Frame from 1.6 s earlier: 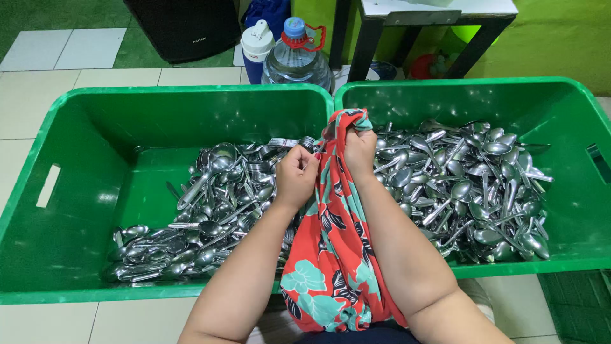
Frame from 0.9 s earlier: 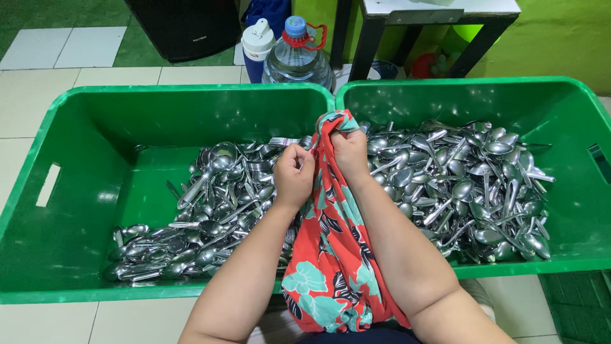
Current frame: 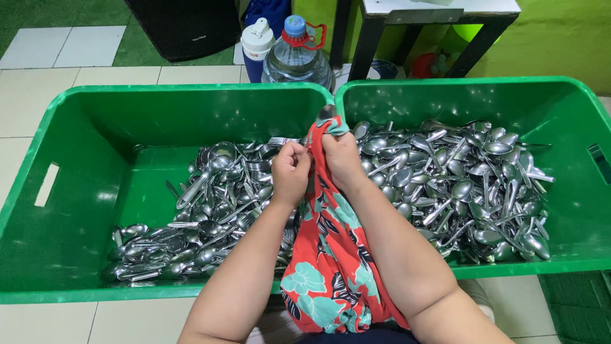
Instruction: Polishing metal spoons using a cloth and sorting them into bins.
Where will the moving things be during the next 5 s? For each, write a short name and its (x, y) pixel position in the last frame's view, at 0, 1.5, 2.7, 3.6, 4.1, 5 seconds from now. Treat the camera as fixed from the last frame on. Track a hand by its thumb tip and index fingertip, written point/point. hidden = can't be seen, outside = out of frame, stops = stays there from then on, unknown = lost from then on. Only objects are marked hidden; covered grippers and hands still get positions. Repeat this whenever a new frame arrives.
metal spoon: (320, 127) (346, 96) hidden hidden hidden hidden
left hand: (307, 149)/(309, 158) (300, 140)/(299, 154) (269, 132)/(270, 135) (231, 210)/(231, 206) (254, 206)/(252, 196) (237, 228)/(249, 221)
right hand: (316, 138)/(316, 133) (323, 133)/(322, 128) (337, 135)/(332, 139) (344, 132)/(340, 134) (343, 131)/(336, 147) (337, 132)/(338, 144)

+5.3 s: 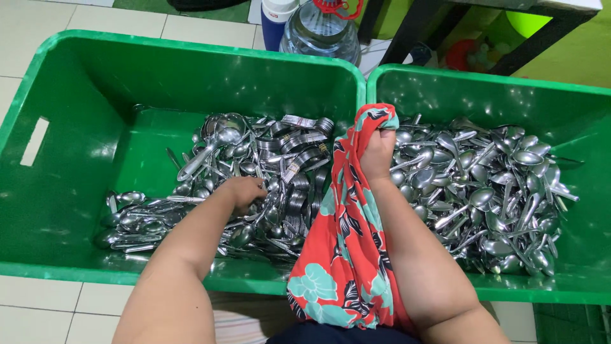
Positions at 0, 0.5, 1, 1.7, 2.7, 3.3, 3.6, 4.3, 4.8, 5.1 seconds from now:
bunch of metal spoons: hidden hidden hidden (204, 188) (248, 149) (270, 182) (230, 134) (242, 164) (241, 180) (234, 172)
left hand: (244, 211)/(262, 196) (240, 218)/(264, 200) (243, 211)/(265, 203) (250, 193)/(263, 185) (255, 163)/(252, 153) (264, 185)/(266, 183) (236, 140)/(233, 134) (244, 162)/(227, 165) (240, 178)/(239, 184) (234, 163)/(229, 168)

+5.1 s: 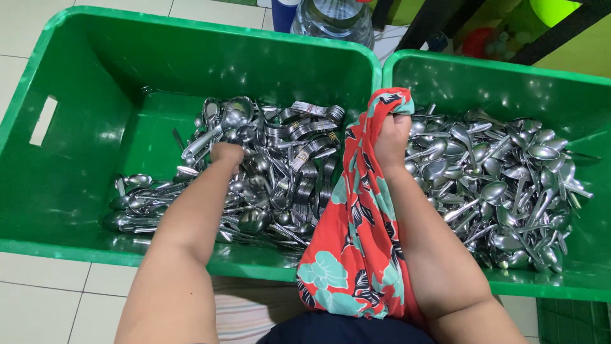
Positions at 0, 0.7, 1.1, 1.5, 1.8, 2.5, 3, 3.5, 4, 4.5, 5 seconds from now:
red floral cloth: (360, 218) (361, 214) (361, 214) (362, 216) (358, 216) (356, 219) (356, 218) (358, 222) (358, 221) (358, 225) (351, 229)
bunch of metal spoons: (239, 161) (215, 125) (219, 139) (229, 165) (233, 171) (194, 109) (231, 107) (290, 104) (300, 113) (303, 117) (312, 127)
left hand: (239, 151)/(234, 156) (194, 100)/(184, 95) (222, 114)/(213, 110) (227, 172)/(219, 166) (232, 170)/(225, 173) (198, 109)/(189, 109) (202, 86)/(192, 82) (320, 98)/(310, 92) (321, 107)/(317, 109) (279, 95)/(313, 108) (302, 111)/(307, 90)
right hand: (379, 103)/(379, 114) (382, 100)/(383, 114) (384, 103)/(380, 111) (388, 100)/(380, 111) (381, 99)/(378, 110) (373, 107)/(371, 118) (378, 105)/(373, 116) (376, 103)/(372, 117) (377, 103)/(370, 116) (380, 104)/(374, 121) (336, 145)/(334, 132)

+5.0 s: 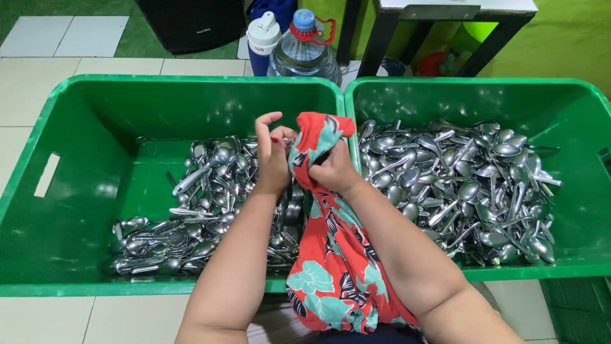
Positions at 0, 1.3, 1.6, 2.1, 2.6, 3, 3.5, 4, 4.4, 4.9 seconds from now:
red floral cloth: (336, 237) (345, 229) (345, 229) (346, 228) (347, 222) (347, 221) (345, 228) (350, 227) (346, 229) (340, 233)
bunch of metal spoons: (287, 148) (321, 152) (319, 155) (332, 135) (320, 122) (309, 118) (318, 123) (313, 125) (308, 122) (301, 117)
metal spoon: hidden hidden hidden hidden hidden (335, 121) (335, 136) (336, 137) (337, 128) (332, 115)
left hand: (274, 135)/(280, 118) (318, 149)/(320, 166) (322, 147)/(322, 166) (326, 144)/(329, 158) (324, 144)/(322, 147) (327, 141)/(318, 145) (334, 145)/(325, 152) (327, 146)/(317, 151) (327, 141)/(319, 148) (323, 136)/(314, 146)
right hand: (312, 163)/(308, 151) (341, 120)/(341, 121) (344, 122)/(344, 120) (359, 115)/(357, 110) (376, 112)/(363, 94) (339, 124)/(350, 109) (351, 120)/(354, 118) (364, 116)/(364, 113) (358, 120)/(354, 121) (321, 128)/(322, 124)

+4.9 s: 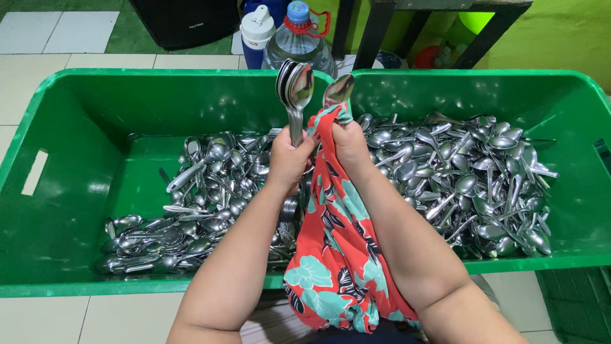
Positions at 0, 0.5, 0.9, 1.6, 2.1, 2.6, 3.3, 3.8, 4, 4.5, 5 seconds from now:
red floral cloth: (336, 229) (346, 225) (340, 225) (343, 224) (346, 219) (339, 221) (348, 222) (343, 224) (339, 225) (336, 225) (348, 221)
metal spoon: (327, 110) (358, 108) (352, 103) (393, 79) hidden hidden hidden hidden hidden hidden hidden
metal spoon: hidden hidden hidden hidden (317, 103) (326, 128) (330, 130) (338, 122) (341, 111) (332, 110) (363, 107)
left hand: (317, 132)/(308, 142) (320, 132)/(310, 141) (314, 122)/(303, 137) (295, 125)/(301, 128) (307, 125)/(307, 125) (321, 135)/(314, 138) (318, 139)/(310, 139) (326, 135)/(320, 139) (325, 133)/(319, 137) (318, 130)/(310, 134) (328, 135)/(316, 143)
right hand: (316, 123)/(316, 119) (372, 102)/(363, 107) (344, 114)/(347, 113) (360, 103)/(360, 104) (359, 102)/(375, 98) (332, 116)/(349, 96) (366, 101)/(368, 101) (359, 121)/(351, 118) (345, 115)/(343, 115) (328, 118)/(330, 117) (381, 112)/(376, 111)

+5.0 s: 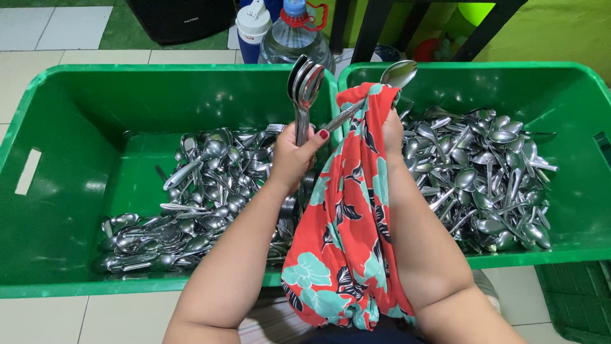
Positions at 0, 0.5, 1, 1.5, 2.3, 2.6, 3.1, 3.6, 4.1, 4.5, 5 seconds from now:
red floral cloth: (347, 218) (338, 220) (337, 221) (345, 217) (339, 214) (342, 217) (345, 218) (343, 219) (336, 223) (335, 223) (345, 219)
bunch of metal spoons: (302, 111) (283, 106) (278, 99) (291, 94) (295, 102) (303, 107) (297, 110) (292, 100) (291, 103) (285, 102) (291, 103)
metal spoon: (363, 102) (355, 98) (358, 65) (405, 76) hidden hidden hidden hidden hidden hidden hidden
metal spoon: hidden hidden hidden hidden (329, 114) (331, 124) (327, 125) (329, 120) (335, 107) (327, 105) (359, 100)
left hand: (327, 130)/(315, 140) (316, 120)/(299, 131) (293, 122)/(297, 117) (297, 119)/(302, 105) (317, 129)/(311, 129) (320, 134)/(313, 133) (311, 137)/(305, 135) (313, 127)/(309, 127) (317, 126)/(311, 129) (311, 127)/(304, 128) (319, 123)/(309, 129)
right hand: (380, 108)/(375, 106) (341, 110)/(344, 105) (325, 113)/(330, 105) (377, 97)/(376, 94) (335, 111)/(356, 84) (342, 111)/(350, 99) (358, 102)/(363, 96) (371, 118)/(367, 112) (340, 112)/(338, 110) (321, 119)/(320, 114) (366, 113)/(363, 99)

